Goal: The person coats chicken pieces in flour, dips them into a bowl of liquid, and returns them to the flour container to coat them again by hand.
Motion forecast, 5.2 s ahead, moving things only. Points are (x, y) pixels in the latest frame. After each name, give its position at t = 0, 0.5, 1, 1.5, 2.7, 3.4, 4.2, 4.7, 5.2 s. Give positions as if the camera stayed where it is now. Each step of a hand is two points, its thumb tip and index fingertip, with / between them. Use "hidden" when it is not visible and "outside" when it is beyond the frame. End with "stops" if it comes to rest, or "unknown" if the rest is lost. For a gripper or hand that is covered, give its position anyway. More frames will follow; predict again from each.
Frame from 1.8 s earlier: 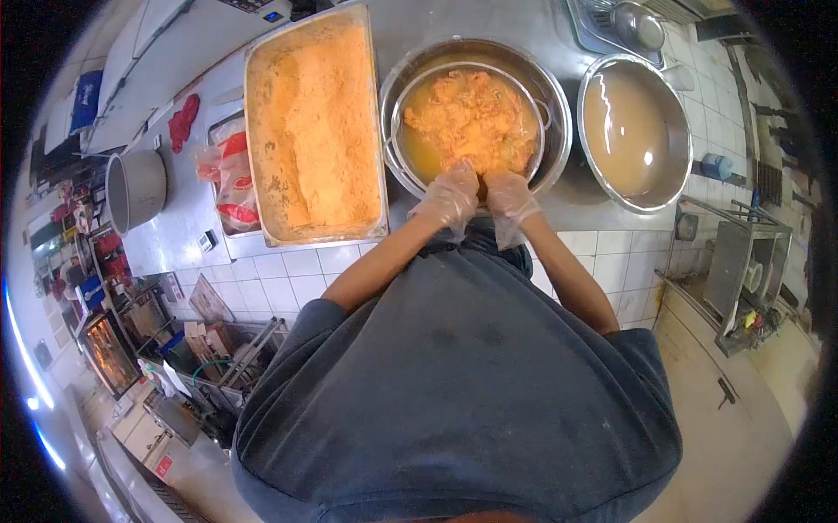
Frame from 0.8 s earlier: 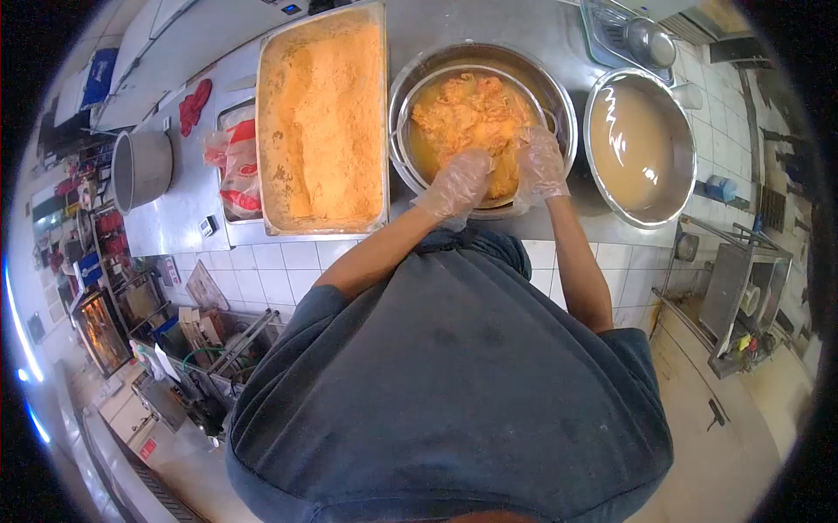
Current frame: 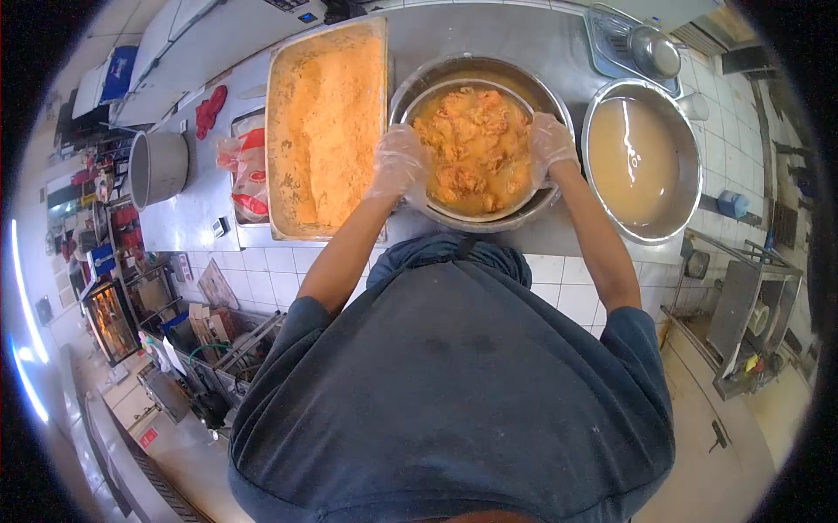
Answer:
round metal colander: (471, 149) (475, 151) (483, 150) (485, 153) (482, 160) (480, 159) (483, 152) (403, 127) (283, 62)
pile of coated chicken pieces: (473, 149) (480, 149) (494, 147) (495, 150) (492, 153) (486, 154) (499, 151) (454, 121) (323, 53)
left hand: (418, 151)/(401, 136) (407, 144)/(390, 138) (407, 133)/(400, 130) (401, 142)/(396, 138) (399, 163)/(392, 171) (399, 173)/(396, 158) (399, 148)/(399, 149) (314, 139)/(316, 144) (248, 99)/(240, 99)
right hand: (535, 130)/(537, 126) (541, 133)/(551, 135) (556, 138)/(573, 163) (559, 149)/(566, 141) (560, 138)/(559, 119) (566, 164)/(567, 133) (570, 166)/(573, 137) (512, 98)/(523, 97) (342, 57)/(329, 16)

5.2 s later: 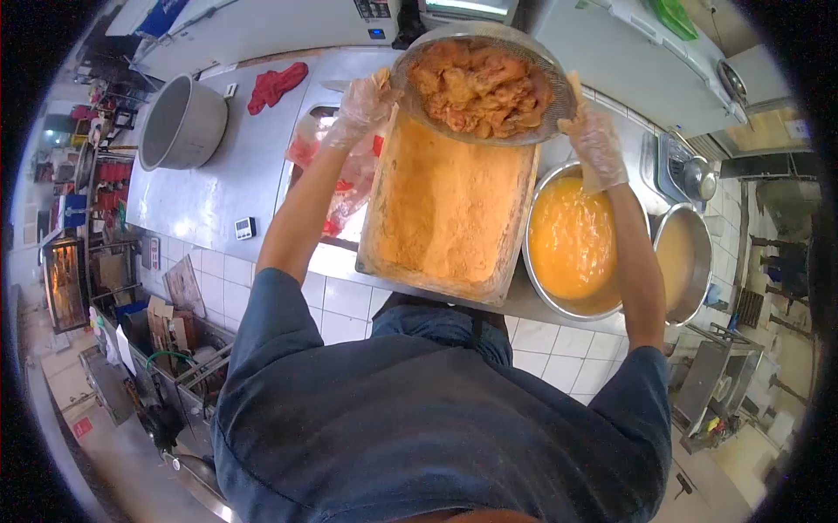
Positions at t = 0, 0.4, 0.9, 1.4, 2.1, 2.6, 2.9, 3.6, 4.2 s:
round metal colander: (482, 82) (477, 87) (478, 96) (521, 62) (592, 237) (594, 246) stops
pile of coated chicken pieces: (479, 89) (475, 104) (469, 143) (471, 136) (471, 136) (471, 136) (471, 136) (471, 136) hidden
left hand: (401, 95)/(390, 88) (405, 100)/(395, 100) (404, 110)/(396, 113) (420, 64)/(411, 60) (567, 248)/(552, 242) (456, 222)/(439, 196) (428, 185)/(413, 170) (442, 177)/(439, 172) (438, 240)/(415, 235)
right hand: (563, 124)/(575, 81) (550, 120)/(558, 108) (553, 125)/(559, 101) (611, 120)/(632, 96) (644, 231)/(647, 223) (536, 221)/(541, 204) (467, 212)/(475, 204) (485, 176)/(470, 164) (453, 256)/(462, 250)

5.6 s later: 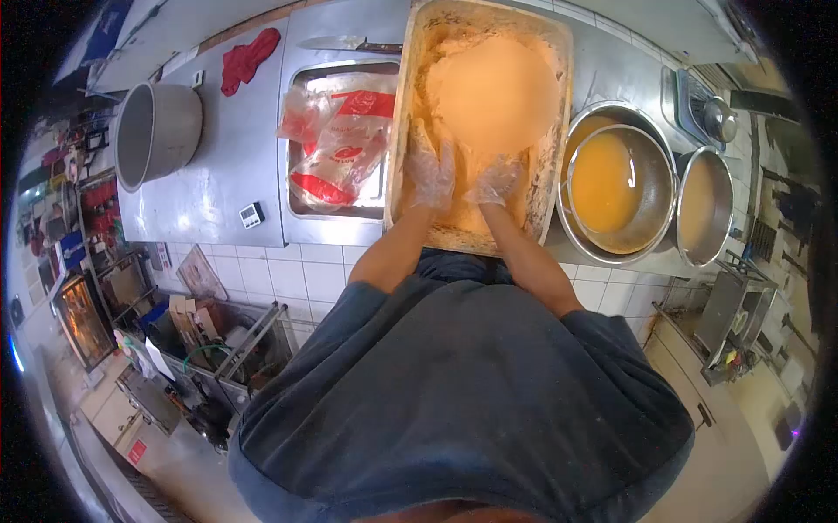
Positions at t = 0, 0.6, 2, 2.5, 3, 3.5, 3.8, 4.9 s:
pile of coated chicken pieces: hidden hidden (485, 87) (476, 89) (467, 110) (469, 126) (472, 126) (468, 120)
left hand: (448, 143)/(420, 123) (435, 141)/(458, 134) (471, 57)/(450, 70) (468, 110)/(453, 107) (436, 166)/(441, 170) (441, 140)/(460, 145) (432, 146)/(445, 146) (449, 211)/(442, 195)
right hand: (488, 168)/(503, 147) (488, 150)/(480, 140) (508, 66)/(512, 70) (492, 95)/(494, 85) (500, 100)/(513, 94) (524, 127)/(504, 131) (548, 148)/(533, 142) (504, 213)/(504, 204)

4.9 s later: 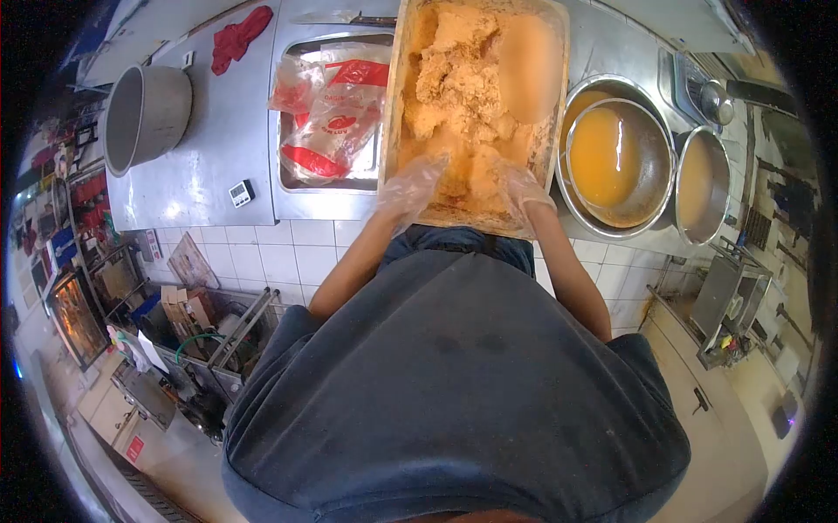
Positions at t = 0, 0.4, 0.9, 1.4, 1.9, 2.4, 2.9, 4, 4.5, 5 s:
pile of coated chicken pieces: (467, 85) (467, 85) (473, 101) (470, 86) (470, 75) (462, 82) (467, 87) (465, 87) (470, 84) (478, 97)
left hand: (447, 177)/(439, 162) (451, 168)/(453, 167) (453, 169)/(447, 150) (451, 128)/(438, 118) (443, 109)/(441, 102) (410, 119)/(424, 124) (437, 83)/(455, 83) (424, 64)/(439, 67) (437, 45)/(446, 41) (446, 60)/(414, 55)
right hand: (502, 182)/(502, 174) (476, 180)/(473, 174) (519, 138)/(503, 134) (510, 120)/(491, 118) (500, 94)/(494, 100) (509, 58)/(514, 73) (504, 78)/(497, 85) (449, 30)/(465, 29) (505, 26)/(499, 32) (526, 48)/(524, 33)

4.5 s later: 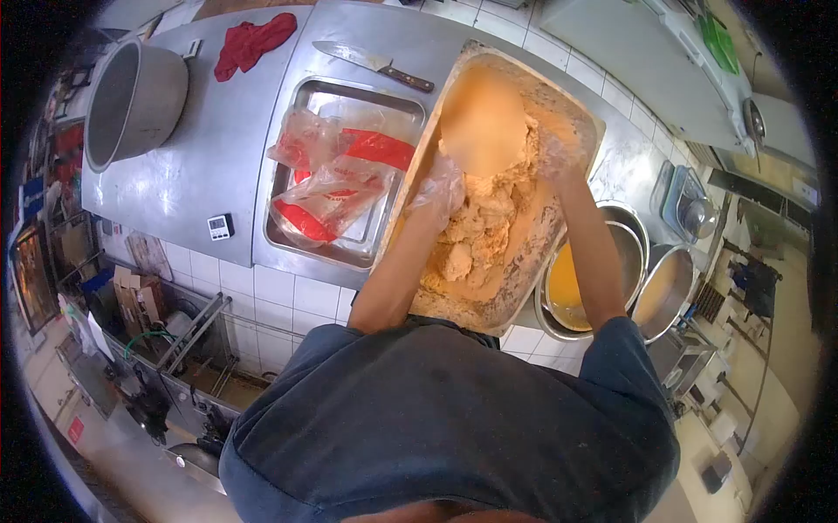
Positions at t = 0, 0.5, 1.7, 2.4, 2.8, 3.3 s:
pile of coated chicken pieces: (482, 183) (486, 199) (496, 194) (498, 187) (507, 209) (505, 225)
left hand: (466, 142)/(475, 136) (472, 167)/(440, 147) (505, 123)/(481, 115) (488, 150)/(474, 136) (491, 204)/(485, 182) (505, 281)/(484, 265)
right hand: (535, 127)/(524, 126) (544, 150)/(548, 133) (554, 146)/(558, 147) (525, 134)/(529, 143) (551, 182)/(551, 168) (485, 214)/(490, 185)

